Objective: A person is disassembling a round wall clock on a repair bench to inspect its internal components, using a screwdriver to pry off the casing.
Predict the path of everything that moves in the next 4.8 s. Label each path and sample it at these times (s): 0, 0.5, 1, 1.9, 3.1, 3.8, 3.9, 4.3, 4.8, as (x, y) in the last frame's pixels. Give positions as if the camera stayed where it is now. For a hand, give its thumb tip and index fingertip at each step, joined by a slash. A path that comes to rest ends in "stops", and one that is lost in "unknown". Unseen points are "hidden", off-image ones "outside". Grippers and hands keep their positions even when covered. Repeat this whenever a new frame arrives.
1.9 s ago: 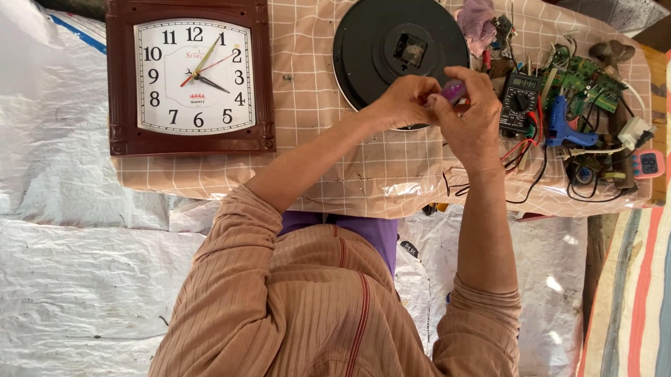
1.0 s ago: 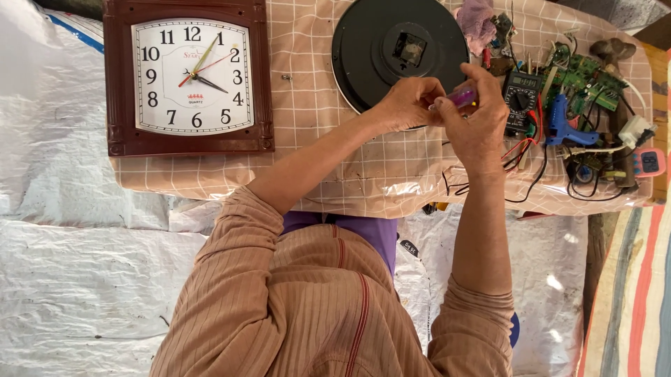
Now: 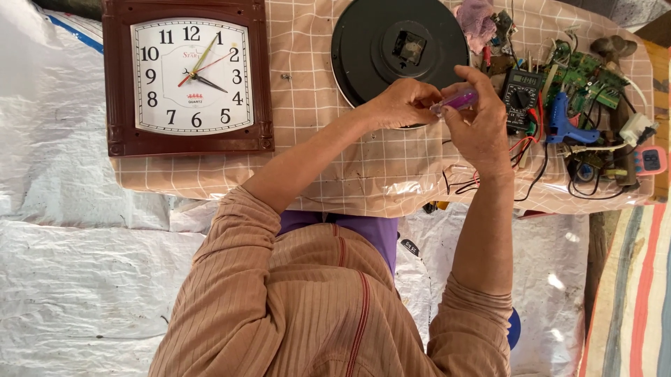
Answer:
purple-handled screwdriver: (449, 103) (444, 100) (449, 102) (439, 94) (441, 99) (448, 101) (449, 101) (456, 108) (473, 143)
left hand: (441, 120)/(445, 109) (445, 124)/(440, 108) (440, 126)/(434, 108) (439, 117)/(430, 106) (440, 121)/(433, 107) (442, 123)/(438, 105) (442, 121)/(438, 106) (416, 120)/(422, 113) (417, 121)/(420, 116)
right hand: (445, 108)/(458, 69) (436, 106)/(457, 71) (439, 106)/(457, 74) (432, 98)/(447, 72) (436, 106)/(457, 71) (442, 102)/(461, 73) (444, 102)/(461, 74) (455, 109)/(475, 83) (472, 144)/(499, 124)

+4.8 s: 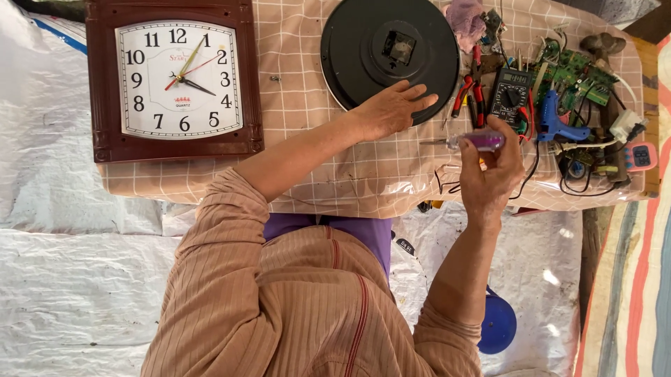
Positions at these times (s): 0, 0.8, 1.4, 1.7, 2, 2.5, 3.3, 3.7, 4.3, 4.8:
purple-handled screwdriver: (465, 141) (485, 143) (478, 143) (469, 137) (458, 129) (450, 130) (454, 126) (457, 121) stops
left hand: (410, 119)/(413, 114) (407, 121)/(413, 116) (404, 121)/(407, 120) (404, 122)/(405, 120) (411, 121)/(409, 117) (295, 77)/(296, 88) (287, 82)/(292, 77) (315, 57)/(316, 49) (307, 59)/(325, 44) (319, 55)/(322, 45)
right hand: (465, 142)/(491, 121) (487, 142)/(512, 133) (473, 146)/(486, 144) (460, 142)/(462, 140) (452, 136)/(451, 134) (446, 142)/(441, 130) (441, 154)/(438, 124) (445, 142)/(446, 124) (392, 81)/(407, 62) (343, 91)/(363, 67)

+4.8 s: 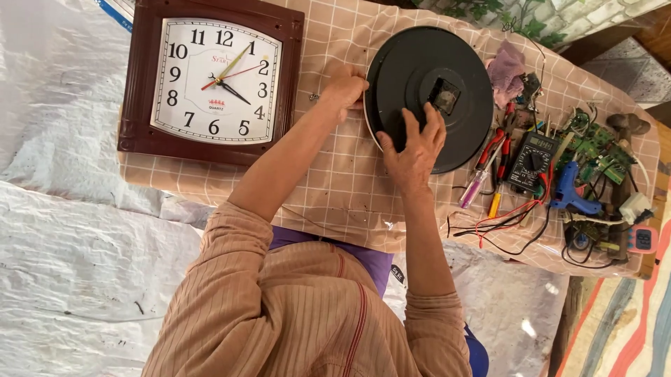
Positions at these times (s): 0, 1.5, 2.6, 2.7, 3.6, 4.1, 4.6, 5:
round clock body with black back and white dial: (430, 99) (411, 114) (415, 116) (419, 113) (421, 112) (426, 107) (430, 105) (421, 112)
left hand: (363, 88)/(368, 79) (347, 108)/(343, 92) (381, 73)/(371, 61) (380, 71)/(372, 60) (374, 70)/(369, 56) (350, 79)/(345, 71) (349, 91)/(349, 77) (350, 91)/(351, 78)
right hand: (381, 130)/(405, 111) (442, 181)/(457, 167) (465, 150)/(482, 138) (467, 150)/(486, 137) (459, 147)/(474, 143) (468, 139)/(471, 133) (468, 139)/(484, 136) (464, 139)/(466, 138)

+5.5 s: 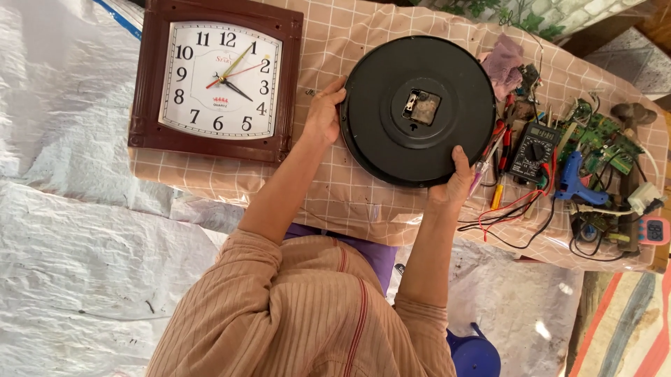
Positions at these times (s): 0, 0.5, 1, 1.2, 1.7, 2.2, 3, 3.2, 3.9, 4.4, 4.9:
round clock body with black back and white dial: (418, 110) (427, 100) (462, 105) (461, 107) (417, 105) (369, 122) (284, 68) (263, 68) (451, 163) (511, 175) (510, 177)
left hand: (345, 89)/(344, 77) (347, 77)/(349, 70) (350, 91)/(349, 79) (357, 91)/(351, 78) (341, 71)/(368, 59) (327, 115)/(339, 108) (236, 122)/(230, 83) (222, 127)/(215, 90) (382, 148)/(388, 138) (347, 97)/(348, 86) (354, 96)/(350, 87)
right hand: (453, 144)/(463, 140) (460, 143)/(475, 136) (492, 157)/(500, 143) (488, 161)/(502, 153) (415, 173)/(435, 187) (367, 185)/(363, 181) (381, 183)/(400, 169) (378, 185)/(392, 172) (472, 224)/(502, 208) (508, 249)/(545, 233) (506, 251)/(543, 234)

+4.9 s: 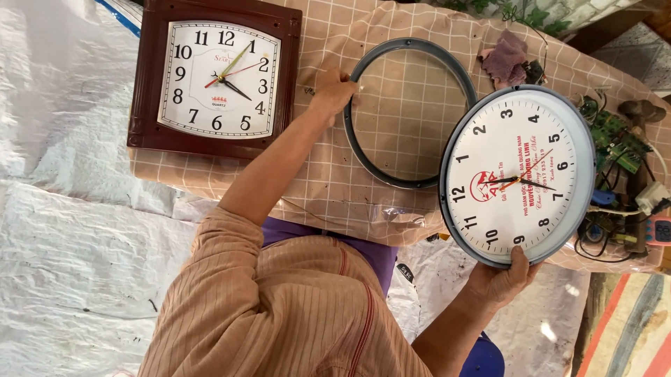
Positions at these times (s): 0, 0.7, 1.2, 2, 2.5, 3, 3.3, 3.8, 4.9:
round clock body with black back and white dial: (517, 176) (518, 180) (515, 180) (448, 144) (408, 103) (406, 107) stops
cream and grey clock bezel ring: (411, 113) (414, 116) (382, 95) (235, 35) (184, 48) (197, 63) (200, 68) (224, 82) (94, 52)
clear round clock glass: (411, 113) (413, 116) (381, 96) (233, 36) (181, 48) (193, 64) (196, 69) (218, 83) (374, 92)
left hand: (358, 94)/(353, 84) (367, 89)/(366, 93) (336, 76)/(338, 76) (159, 35)/(167, 31) (103, 56)/(114, 53) (127, 79)/(135, 78) (131, 86)/(140, 82) (150, 94)/(157, 92) outside/(35, 82)
right hand: (513, 251)/(551, 234) (514, 246)/(552, 238) (507, 254)/(548, 237) (460, 209)/(499, 194) (428, 158)/(467, 156) (428, 163)/(464, 163) (403, 183)/(442, 175) (323, 115)/(323, 100) (410, 144)/(406, 133)

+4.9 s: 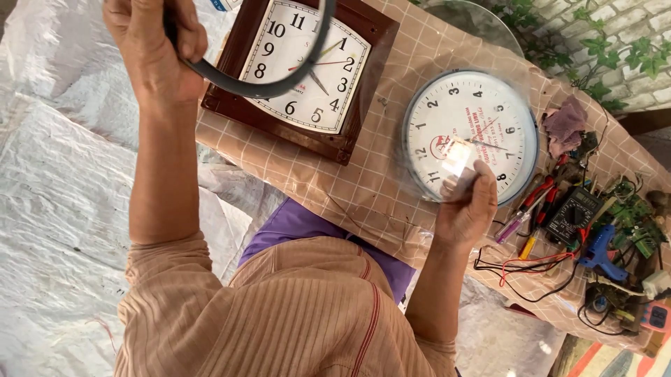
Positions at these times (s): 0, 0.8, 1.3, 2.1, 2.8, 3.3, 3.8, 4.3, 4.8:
cream and grey clock bezel ring: (246, 10) (310, 39) (310, 55) (306, 58) (309, 57) (310, 59) (308, 59) (315, 54) (315, 54)
clear round clock glass: (467, 120) (481, 133) (379, 91) (311, 61) (308, 55) (310, 56) (308, 56) (316, 52) (316, 52)
left hand: outside/(175, 23) (330, 133)/(320, 125) (327, 140)/(319, 128) (291, 122)/(268, 91) (250, 41)/(220, 13) (253, 50)/(223, 26) (253, 53)/(218, 27) (270, 62)/(239, 29) (412, 182)/(431, 149)
right hand: (483, 178)/(481, 166) (504, 205)/(501, 190) (450, 152)/(446, 141) (375, 102)/(369, 93) (366, 107)/(374, 99) (363, 100)/(393, 86) (373, 134)/(391, 112) (452, 207)/(459, 201) (460, 220)/(471, 213)

